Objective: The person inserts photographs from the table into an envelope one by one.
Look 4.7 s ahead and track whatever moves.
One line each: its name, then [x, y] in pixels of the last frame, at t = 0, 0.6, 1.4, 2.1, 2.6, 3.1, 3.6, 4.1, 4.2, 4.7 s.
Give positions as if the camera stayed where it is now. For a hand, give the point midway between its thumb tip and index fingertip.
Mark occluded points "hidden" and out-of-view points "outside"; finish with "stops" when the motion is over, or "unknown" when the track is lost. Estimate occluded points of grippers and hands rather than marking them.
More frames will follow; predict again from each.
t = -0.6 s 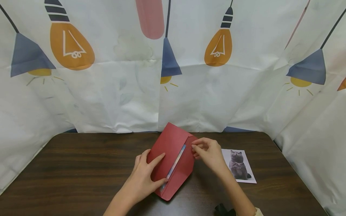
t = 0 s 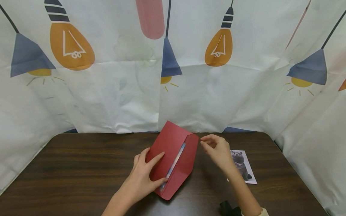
right hand: [196, 143] [206, 140] [215, 141] [223, 142] [228, 143] [230, 146] [232, 150] [236, 155] [236, 156] [238, 160]

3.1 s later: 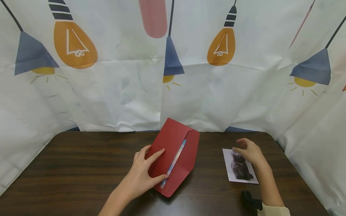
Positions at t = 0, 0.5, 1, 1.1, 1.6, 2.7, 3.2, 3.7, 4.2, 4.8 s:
gray cat photograph: [240, 166] [240, 166] [240, 166] [240, 166] [239, 167] [236, 169] [234, 171] [233, 170] [230, 170] [224, 165]
left hand: [160, 165] [160, 165] [160, 165] [160, 165] [160, 165] [160, 166] [160, 165] [158, 164] [157, 163] [154, 162]
right hand: [232, 146] [234, 149] [238, 154] [238, 155] [240, 159] [238, 155] [238, 155] [238, 154] [237, 153] [235, 151]

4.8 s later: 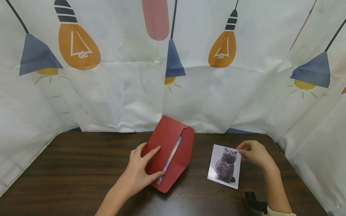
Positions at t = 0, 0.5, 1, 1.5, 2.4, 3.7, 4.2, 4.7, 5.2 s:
gray cat photograph: [225, 166] [221, 164] [219, 164] [217, 163] [211, 163] [201, 164] [197, 164] [195, 164] [194, 164]
right hand: [236, 152] [233, 152] [231, 151] [229, 151] [223, 150] [213, 151] [209, 151] [207, 151] [206, 151]

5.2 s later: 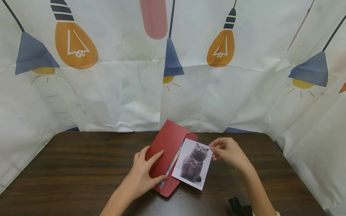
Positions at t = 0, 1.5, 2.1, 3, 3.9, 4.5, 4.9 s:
red envelope: [169, 157] [170, 157] [171, 157] [172, 158] [173, 159] stops
blue sky photograph: [172, 164] [163, 185] [164, 185] [164, 187] [165, 187] stops
gray cat photograph: [193, 163] [187, 164] [185, 163] stops
right hand: [205, 151] [199, 151] [199, 150] [195, 151] [193, 151] stops

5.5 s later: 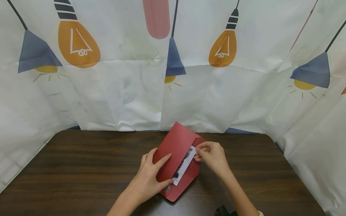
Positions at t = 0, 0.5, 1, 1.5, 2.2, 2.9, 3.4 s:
red envelope: [177, 160] [177, 161] [178, 161] [178, 161] [176, 164] [170, 168] [168, 172]
gray cat photograph: [184, 166] [184, 165] [185, 165] [184, 165] [182, 166] [176, 168] [174, 172]
left hand: [166, 170] [167, 171] [168, 171] [168, 172] [166, 173] [160, 175] [158, 178]

